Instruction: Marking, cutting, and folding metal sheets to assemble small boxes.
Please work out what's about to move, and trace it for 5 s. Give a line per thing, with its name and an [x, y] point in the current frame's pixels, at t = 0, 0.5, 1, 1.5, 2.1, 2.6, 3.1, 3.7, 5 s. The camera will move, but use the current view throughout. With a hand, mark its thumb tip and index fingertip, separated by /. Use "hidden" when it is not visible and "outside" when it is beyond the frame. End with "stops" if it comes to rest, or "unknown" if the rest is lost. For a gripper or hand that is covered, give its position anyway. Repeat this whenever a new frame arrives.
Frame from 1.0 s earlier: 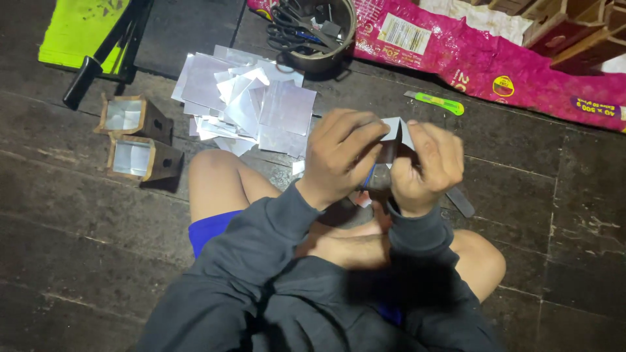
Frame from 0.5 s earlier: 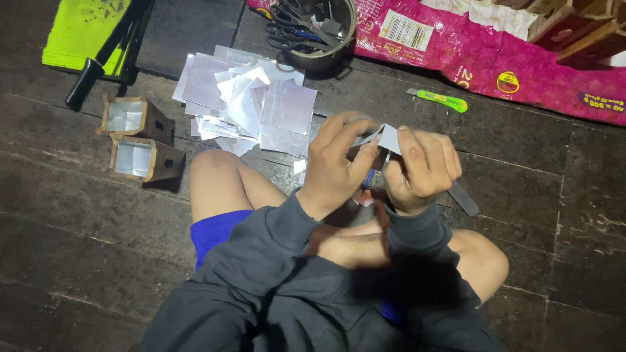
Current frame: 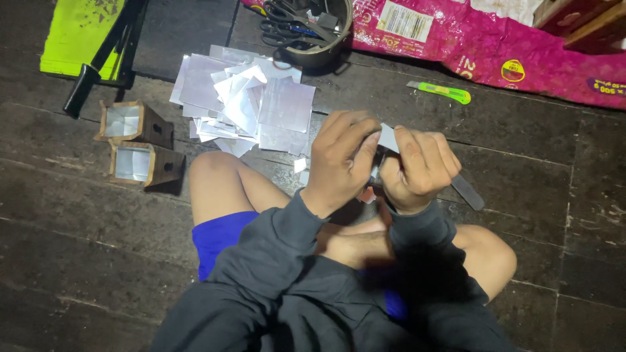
small folded metal sheet: [386, 139] [384, 135] [382, 133] [385, 136] [389, 147] [385, 153] [376, 152] [367, 132] [400, 150]
left hand: [377, 132]/[383, 126] [377, 137]/[376, 126] [374, 137]/[373, 127] [373, 137]/[378, 131] [372, 157]/[386, 127] [393, 139]/[390, 139] [381, 148]/[382, 139] [371, 126]/[373, 122] [375, 170]/[391, 134]
right hand: [404, 142]/[389, 127] [400, 140]/[387, 127] [396, 133]/[388, 125] [402, 140]/[388, 127] [406, 147]/[396, 135] [389, 163]/[396, 148] [381, 156]/[381, 153] [372, 144]/[375, 139] [405, 194]/[425, 139]

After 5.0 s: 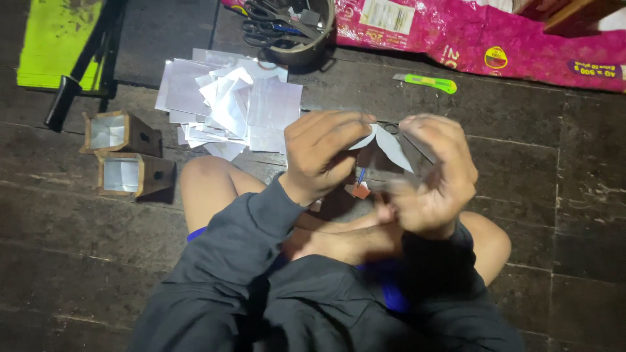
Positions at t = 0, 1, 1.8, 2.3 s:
small folded metal sheet: [381, 142] [375, 139] [363, 148] [357, 146]
left hand: [358, 163]/[372, 127] [351, 136]/[345, 118] [354, 152]/[356, 135] [343, 146]/[351, 136]
right hand: [388, 186]/[405, 129] [402, 136]/[394, 123] [374, 147]/[370, 133] [372, 146]/[363, 136]

